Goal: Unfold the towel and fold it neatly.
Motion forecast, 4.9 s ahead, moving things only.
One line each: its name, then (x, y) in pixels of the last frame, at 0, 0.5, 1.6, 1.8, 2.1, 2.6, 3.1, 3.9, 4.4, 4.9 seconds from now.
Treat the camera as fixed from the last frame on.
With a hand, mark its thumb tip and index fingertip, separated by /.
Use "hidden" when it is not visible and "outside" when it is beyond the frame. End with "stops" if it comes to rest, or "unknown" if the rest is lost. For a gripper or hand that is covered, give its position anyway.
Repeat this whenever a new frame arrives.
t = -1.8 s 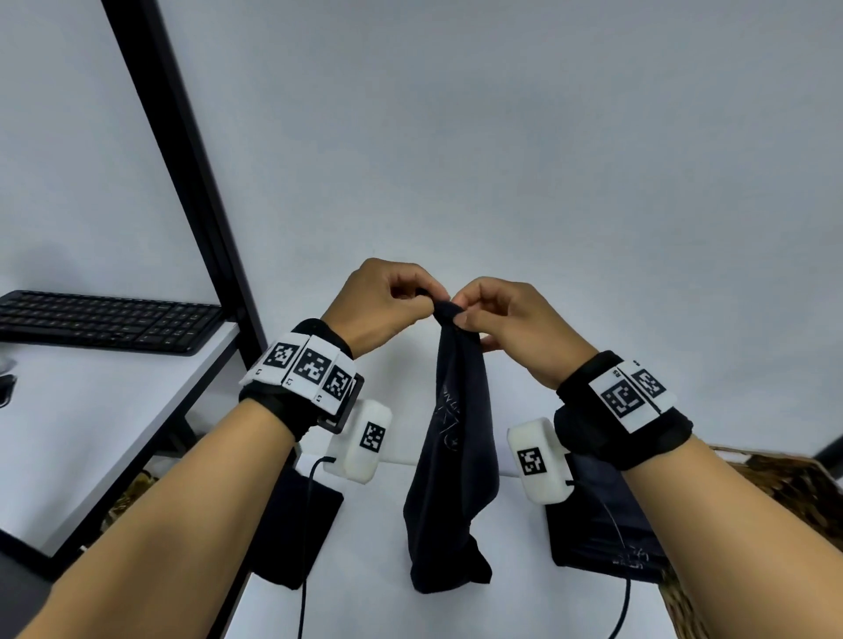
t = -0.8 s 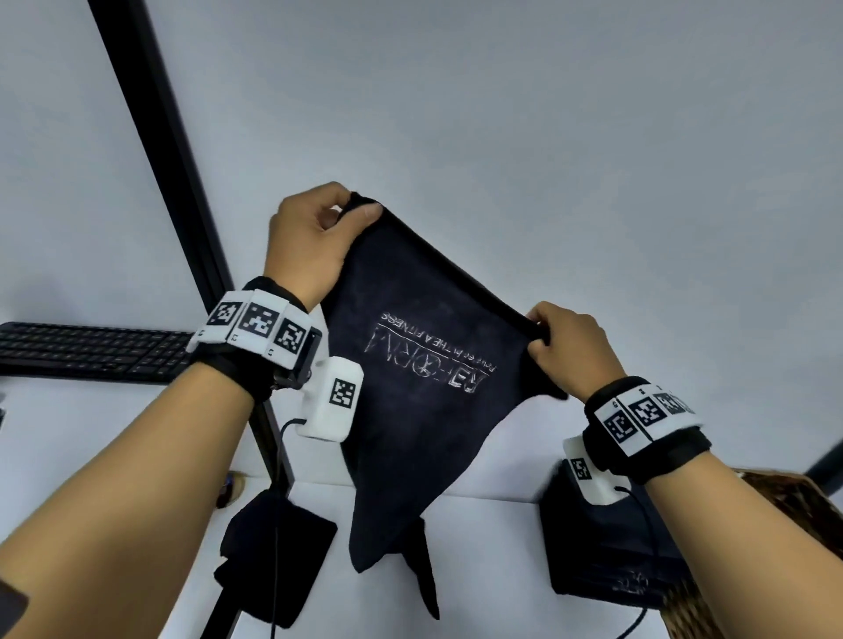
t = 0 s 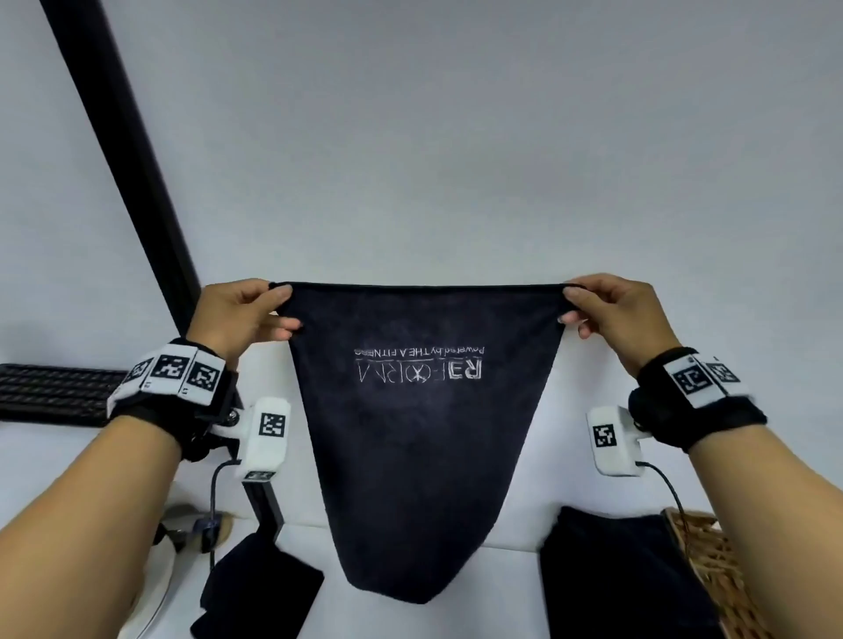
dark navy towel with logo: (421, 428) (438, 415) outside outside outside outside (396, 565) (407, 584) outside outside
left hand: (289, 290)/(282, 306) (218, 256)/(216, 286) (343, 615)/(339, 631) (348, 584)/(346, 595) (371, 568)/(367, 572) (364, 547)/(364, 552) (289, 509)/(275, 508) (301, 504)/(302, 504) outside outside
right hand: (569, 293)/(564, 294) (699, 243)/(696, 244) outside (517, 609)/(516, 614) (508, 599)/(507, 602) (512, 577)/(508, 583) (542, 537)/(543, 523) (541, 518)/(532, 513) outside outside

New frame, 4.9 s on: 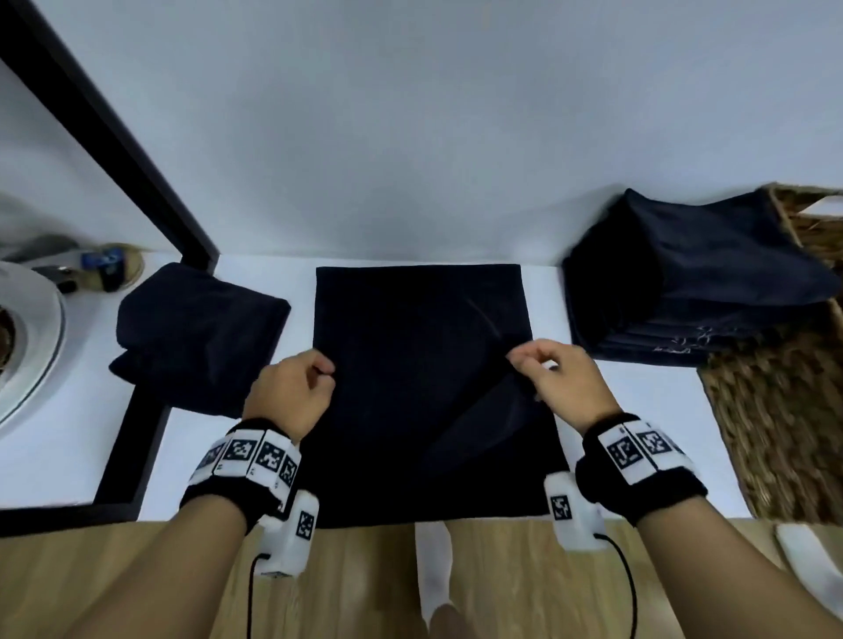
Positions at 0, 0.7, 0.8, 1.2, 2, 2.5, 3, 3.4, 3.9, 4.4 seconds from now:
dark navy towel with logo: (424, 395) (426, 391) (425, 391) (428, 387) (429, 393) (426, 389) (420, 375) (415, 374) (416, 404) (424, 395)
left hand: (327, 373)/(339, 368) (386, 335)/(368, 295) (383, 351)/(372, 310) (377, 390)/(377, 345) (378, 301)/(363, 280) (323, 274)/(332, 261) (310, 259)/(316, 251) (272, 316)/(281, 303) (299, 472)/(309, 463) (292, 336)/(292, 331)
right hand: (515, 351)/(504, 355) (490, 408)/(495, 394) (518, 414)/(517, 397) (602, 506)/(576, 510) (475, 278)/(471, 275) (519, 266)/(502, 257) (523, 255)/(518, 243) (567, 316)/(557, 307) (545, 456)/(534, 444) (562, 329)/(560, 320)

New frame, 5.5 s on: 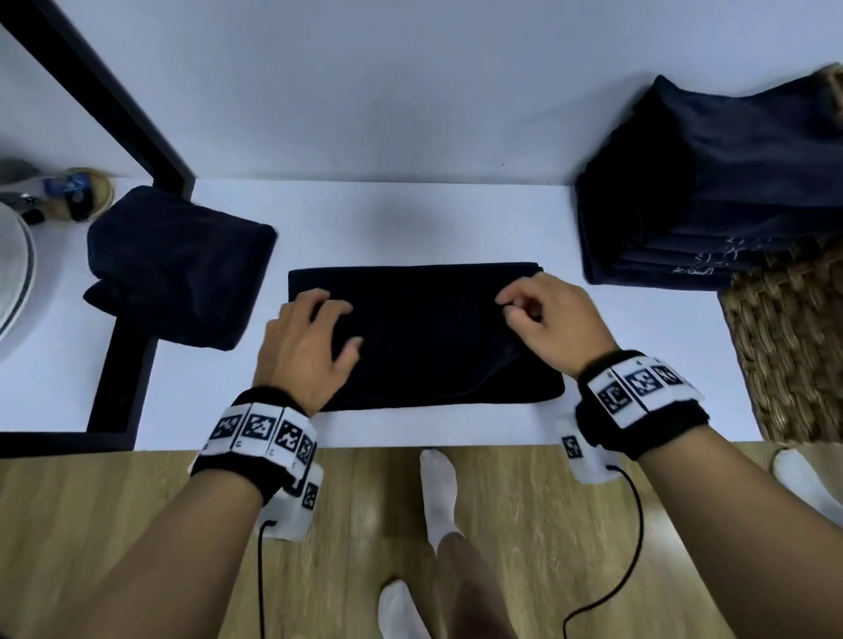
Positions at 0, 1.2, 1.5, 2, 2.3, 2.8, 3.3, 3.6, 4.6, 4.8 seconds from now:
dark navy towel with logo: (421, 336) (416, 360) (420, 366) (429, 337) (429, 321) (432, 302) (426, 328) (430, 327) (645, 207) (631, 229)
left hand: (353, 342)/(342, 317) (383, 323)/(352, 279) (404, 329)/(391, 267) (429, 392)/(421, 371) (378, 477)/(403, 405) (386, 338)/(386, 335) (376, 236)/(367, 251) (375, 237)/(352, 261) (771, 28)/(717, 47) (742, 87)/(672, 34)
right hand: (511, 312)/(500, 307) (471, 277)/(470, 282) (476, 276)/(482, 261) (502, 366)/(532, 386) (489, 467)/(485, 411) (502, 332)/(500, 308) (479, 239)/(493, 249) (471, 246)/(491, 262) outside outside

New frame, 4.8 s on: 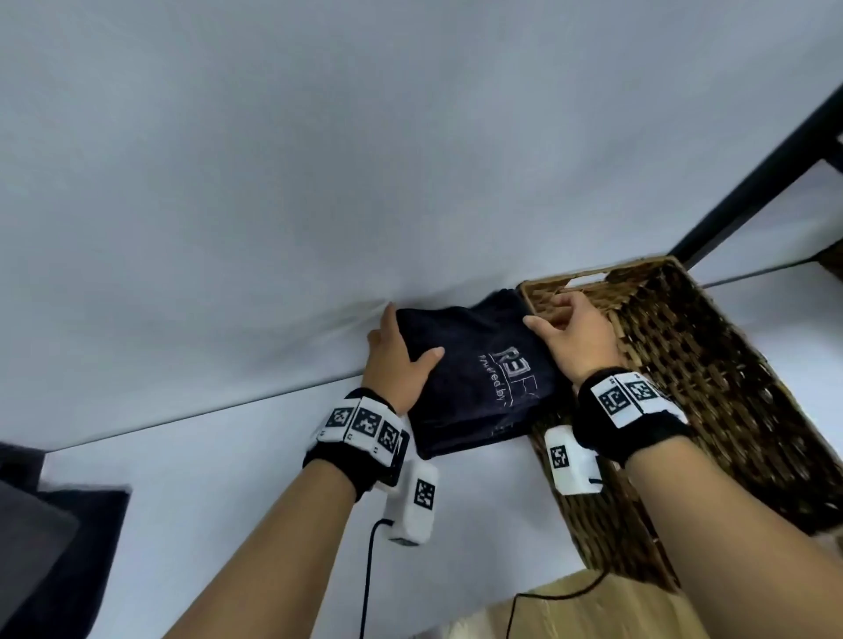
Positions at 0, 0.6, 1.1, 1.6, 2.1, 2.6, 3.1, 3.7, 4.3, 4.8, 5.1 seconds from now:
dark navy towel with logo: (477, 358) (505, 342) (490, 331) stops
dark navy towel with logo: (82, 560) (82, 560) (82, 560) (28, 554) outside outside outside outside outside outside outside
left hand: (441, 346)/(394, 305) (388, 361)/(379, 330) (49, 625)/(41, 610) (68, 615)/(57, 609) outside unknown
right hand: (530, 317)/(552, 304) (410, 356)/(401, 345) (86, 581)/(78, 577) (71, 606)/(78, 600) outside unknown

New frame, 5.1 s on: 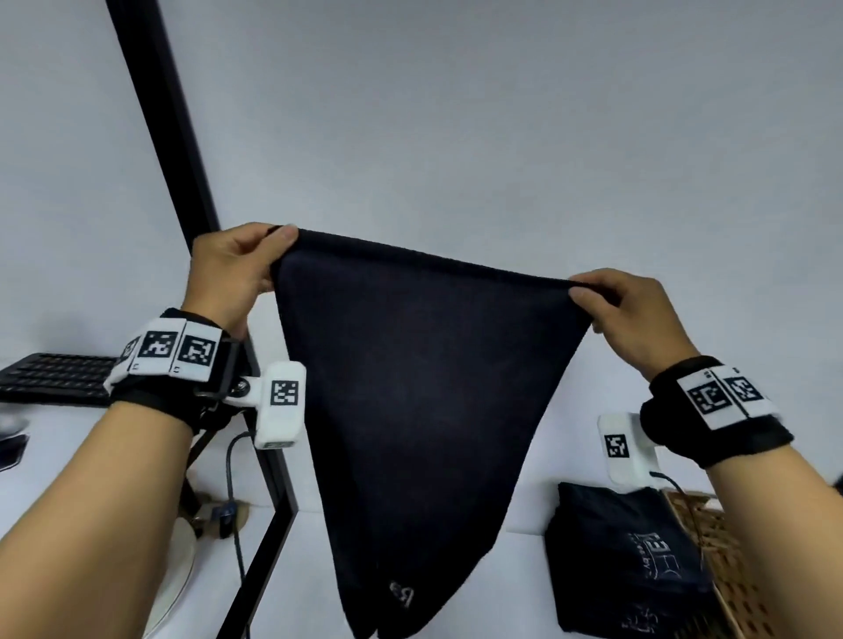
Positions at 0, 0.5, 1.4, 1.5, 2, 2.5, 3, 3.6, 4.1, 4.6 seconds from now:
dark navy towel with logo: (415, 402) (445, 395) (419, 534) (413, 581) outside outside outside (418, 588) (422, 562) (429, 561)
left hand: (294, 229)/(300, 243) (317, 259)/(319, 262) (176, 419)/(178, 432) (185, 448)/(190, 462) (340, 598)/(343, 599) (365, 566)/(364, 572) (369, 555)/(369, 557) (303, 523)/(308, 517) (269, 485)/(285, 469) (307, 481)/(328, 473)
right hand: (576, 287)/(567, 287) (580, 242)/(574, 242) (687, 440)/(674, 449) (670, 477)/(657, 486) (537, 616)/(532, 623) (520, 591)/(518, 596) (503, 584)/(503, 587) (549, 527)/(545, 533) (598, 501)/(589, 490) (549, 489)/(538, 481)

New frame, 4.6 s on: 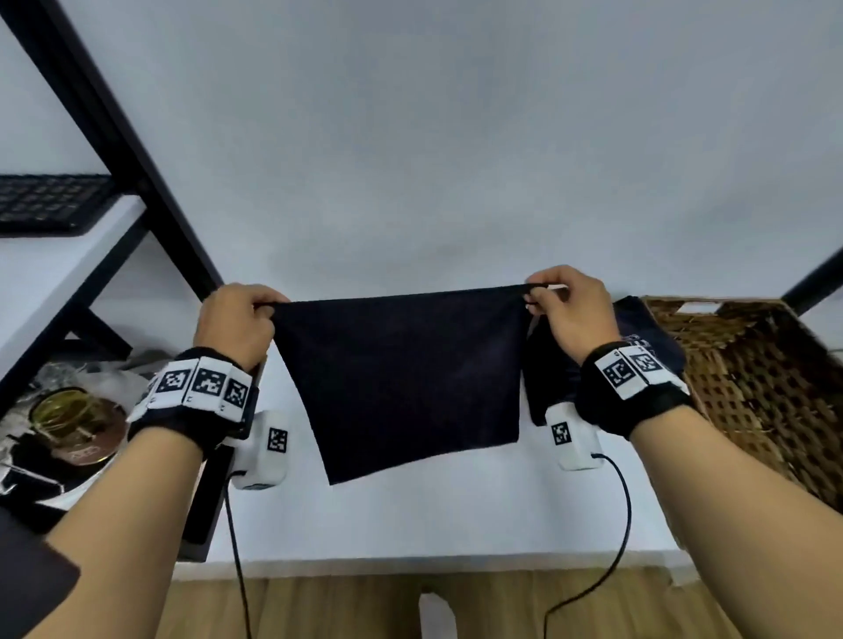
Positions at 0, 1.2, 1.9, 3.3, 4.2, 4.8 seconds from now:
dark navy towel with logo: (411, 375) (408, 457) (408, 456) (395, 468) (408, 448) (411, 471)
left hand: (257, 306)/(282, 297) (356, 395)/(357, 386) (326, 383)/(339, 366) (312, 531)/(313, 520) (355, 472)/(363, 451) (371, 615)/(388, 554)
right hand: (541, 292)/(530, 285) (431, 366)/(426, 367) (467, 367)/(456, 358) (494, 486)/(485, 477) (474, 454)/(484, 449) (460, 599)/(454, 542)

